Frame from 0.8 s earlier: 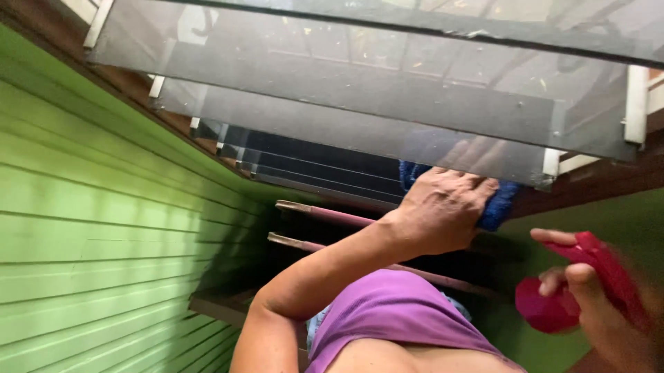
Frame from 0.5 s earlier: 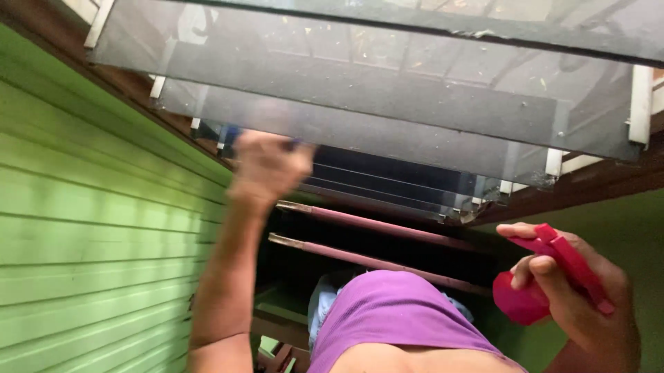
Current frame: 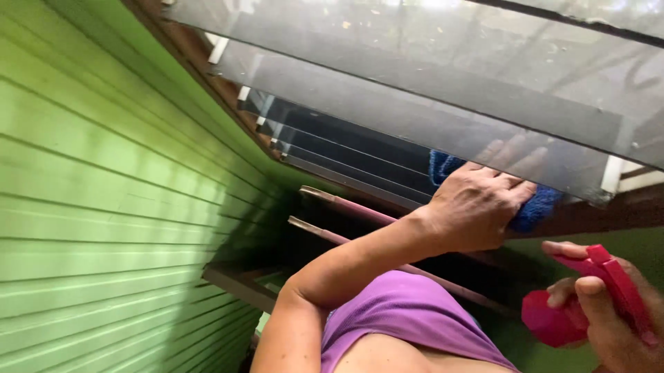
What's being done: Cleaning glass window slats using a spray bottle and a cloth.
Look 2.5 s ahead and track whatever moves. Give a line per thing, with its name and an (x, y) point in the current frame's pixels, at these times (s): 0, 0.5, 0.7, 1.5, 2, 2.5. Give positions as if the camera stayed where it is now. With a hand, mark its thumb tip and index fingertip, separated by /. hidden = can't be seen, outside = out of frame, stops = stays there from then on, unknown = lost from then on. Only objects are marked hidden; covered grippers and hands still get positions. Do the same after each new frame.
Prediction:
blue cloth: (498, 186) (249, 117) (338, 192) (278, 124) (463, 203) (324, 142)
pink spray bottle: (581, 298) (539, 273) (527, 267) stops
left hand: (504, 217)/(523, 181) (264, 123)/(248, 106) (306, 179)/(327, 169) (227, 120)/(261, 103) (414, 160)/(461, 160) (287, 130)/(310, 115)
right hand: (580, 276)/(566, 250) (534, 252)/(521, 228) (526, 248)/(516, 224) (511, 234)/(507, 207) (511, 233)/(504, 219) (511, 237)/(501, 222)

